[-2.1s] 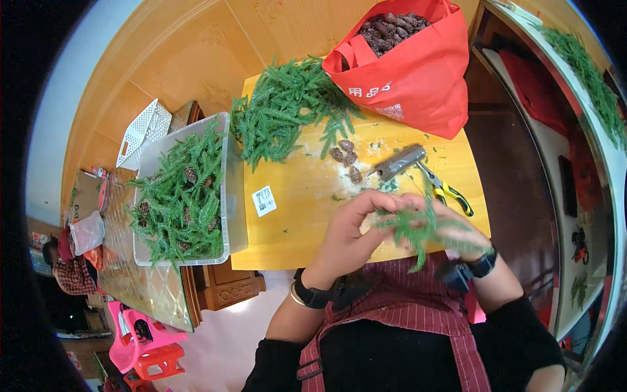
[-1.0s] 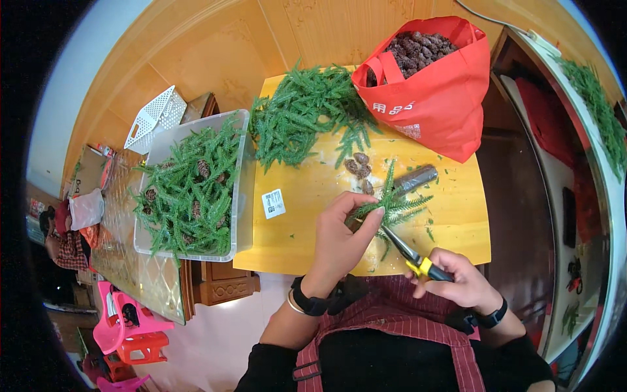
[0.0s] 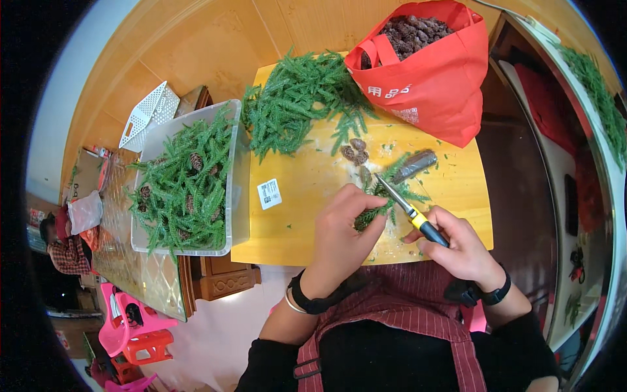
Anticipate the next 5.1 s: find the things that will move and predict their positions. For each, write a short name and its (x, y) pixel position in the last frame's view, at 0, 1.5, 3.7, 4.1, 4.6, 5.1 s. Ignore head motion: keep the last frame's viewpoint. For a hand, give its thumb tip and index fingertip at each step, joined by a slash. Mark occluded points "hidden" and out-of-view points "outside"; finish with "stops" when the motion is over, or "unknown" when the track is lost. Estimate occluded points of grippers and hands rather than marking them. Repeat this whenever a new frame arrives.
green artificial pine sprig: (380, 200) (376, 201) (395, 216) (391, 215) stops
yellow and black needle-nose pliers: (415, 217) (397, 215) (468, 199) stops
left hand: (381, 213)/(379, 202) (372, 214)/(370, 208) (392, 217)/(391, 199) (378, 210)/(377, 192) (382, 212)/(384, 192) (382, 212)/(381, 203)
right hand: (423, 245)/(433, 237) (409, 240)/(409, 233) (412, 239)/(397, 193) (403, 232)/(392, 189) (404, 228)/(394, 190) (408, 226)/(399, 194)

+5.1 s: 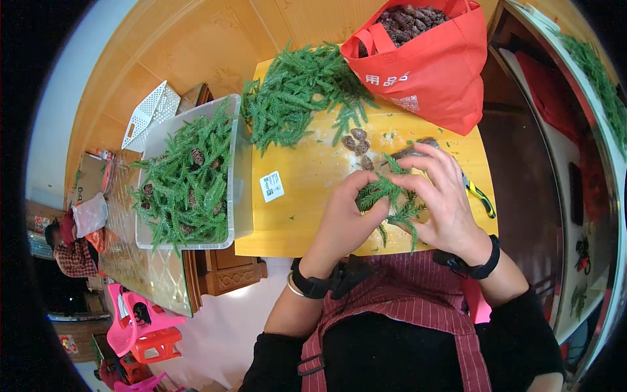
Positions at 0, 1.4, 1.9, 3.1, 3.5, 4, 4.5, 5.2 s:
green artificial pine sprig: (394, 199) (340, 192) (325, 196) hidden (312, 194) stops
small brown pine cone: (366, 164) (366, 164) (366, 164) (346, 169) (378, 187) (382, 191) (389, 186) (388, 188)
thin brown wire piece: hidden hidden hidden (385, 161) (385, 180) (385, 179) (374, 176) (377, 176)
left hand: (383, 200)/(382, 191) (328, 193)/(326, 174) (315, 195)/(305, 178) (352, 181)/(343, 166) (390, 207)/(374, 172) (398, 208)/(376, 178) (389, 197)/(384, 173) (374, 184)/(381, 176)
right hand: (410, 214)/(399, 182) (444, 173)/(443, 165) (428, 176)/(432, 173) (420, 182)/(421, 181) (403, 199)/(401, 191) (401, 198)/(404, 190) (401, 199)/(411, 188) (408, 196)/(405, 179)

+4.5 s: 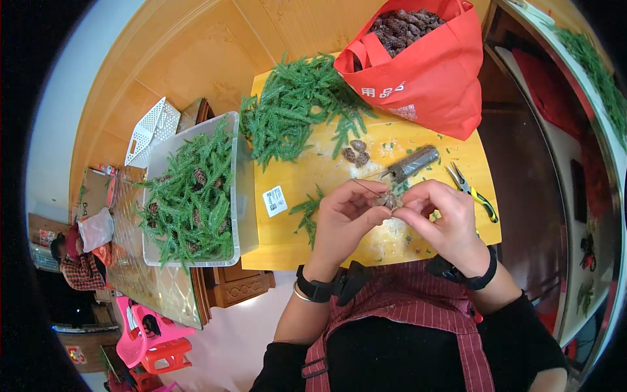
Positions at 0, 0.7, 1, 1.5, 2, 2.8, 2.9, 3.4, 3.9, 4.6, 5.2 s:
small brown pine cone: (388, 201) (387, 204) (391, 209) (393, 216) (396, 218) (395, 222) (396, 223) (399, 227) (392, 217) (397, 215) (398, 215)
thin brown wire piece: (373, 191) (376, 192) (374, 190) (384, 188) (392, 196) (403, 209) (403, 211) (402, 208) stops
left hand: (388, 211)/(383, 188) (373, 199)/(380, 190) (380, 205)/(384, 198) (388, 212)/(388, 208) (392, 215)/(390, 208) (390, 217)/(392, 211) (392, 218)/(394, 211) (397, 225)/(396, 218) (389, 217)/(389, 209) (391, 217)/(389, 205) (393, 216)/(392, 203)
right hand: (400, 212)/(410, 202) (407, 209)/(403, 194) (415, 213)/(391, 190) (417, 218)/(385, 194) (417, 217)/(399, 199) (439, 222)/(426, 177) (434, 228)/(420, 188) (418, 223)/(416, 212) (427, 208)/(431, 194) (415, 208)/(416, 178) (417, 213)/(430, 202)

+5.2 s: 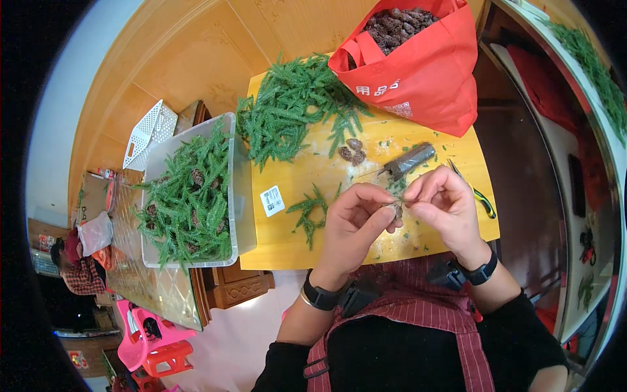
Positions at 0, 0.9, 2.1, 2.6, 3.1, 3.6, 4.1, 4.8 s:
yellow and black needle-nose pliers: (473, 190) (473, 190) (473, 190) (462, 190) (467, 197) (440, 213) (438, 209) (438, 205)
small brown pine cone: (395, 211) (396, 208) (400, 211) (389, 202) (384, 195) stops
thin brown wire piece: (401, 200) (399, 197) (401, 198) (395, 194) (379, 179) (377, 174) (384, 178) (382, 173)
left hand: (390, 212)/(388, 199) (395, 213)/(391, 200) (394, 213)/(389, 198) (390, 212)/(381, 196) (380, 204)/(372, 189) (381, 203)/(370, 187) (386, 207)/(375, 190) (391, 202)/(375, 178)
right hand: (413, 208)/(426, 198) (408, 202)/(429, 197) (413, 210)/(416, 204) (460, 213)/(463, 180) (473, 212)/(475, 214) (448, 236)/(450, 230) (446, 228)/(461, 226) (447, 223)/(458, 221)

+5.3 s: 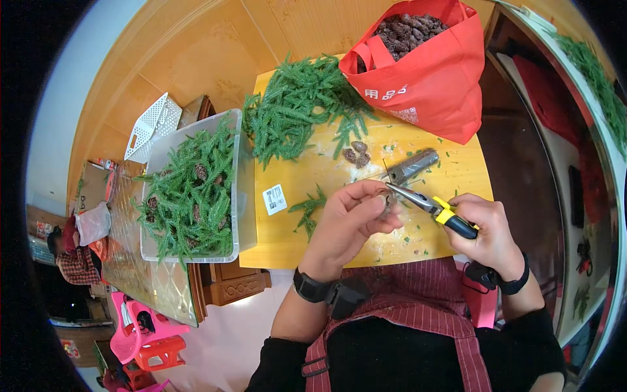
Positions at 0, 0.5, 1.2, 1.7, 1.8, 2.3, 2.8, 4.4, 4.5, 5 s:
green artificial pine sprig: (311, 208) (311, 208) (311, 208) (311, 208) (311, 208) (327, 209) (343, 202) (385, 201) stops
yellow and black needle-nose pliers: (442, 212) (442, 212) (452, 212) (461, 196) (453, 195) (456, 199) stops
small brown pine cone: (385, 204) (386, 200) (389, 186) (391, 191) (408, 205) (413, 211) (413, 218) (418, 219) stops
thin brown wire piece: (388, 178) (387, 178) (388, 168) (408, 183) (412, 186) (430, 201) (402, 208) hidden hidden hidden
left hand: (388, 215)/(385, 187) (378, 203)/(379, 183) (376, 189)/(382, 180) (382, 191)/(393, 183) (400, 204)/(408, 198) (353, 217)/(340, 201) (342, 212)/(340, 190) (383, 201)/(370, 193) stops
right hand: (453, 226)/(461, 225) (452, 226)/(460, 224) (455, 235)/(465, 230) (469, 220)/(476, 207) (461, 218)/(464, 198) (421, 216)/(415, 203) stops

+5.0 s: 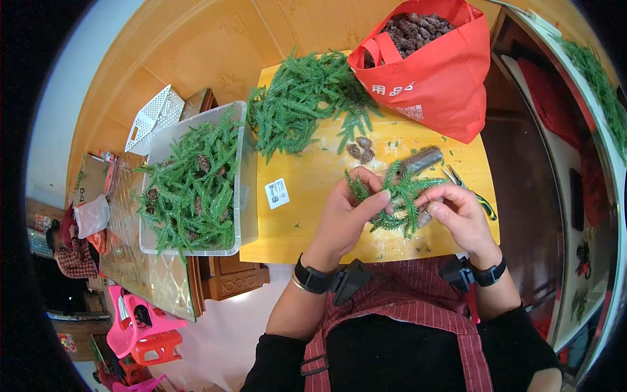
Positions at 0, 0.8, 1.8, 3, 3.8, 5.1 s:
green artificial pine sprig: (398, 197) (397, 187) (411, 191) (418, 216) (417, 226) (416, 202)
small brown pine cone: (423, 218) (424, 222) (415, 205) (413, 226) hidden hidden
left hand: (386, 197)/(376, 190) (385, 190)/(380, 181) (397, 203)/(393, 189) (405, 229)/(404, 218) (405, 249)/(412, 238) (409, 221)/(409, 211)
right hand: (430, 209)/(420, 200) (424, 230)/(423, 217) (413, 218)/(431, 195) (425, 226)/(435, 179) (430, 244)/(427, 225) (431, 208)/(437, 205)

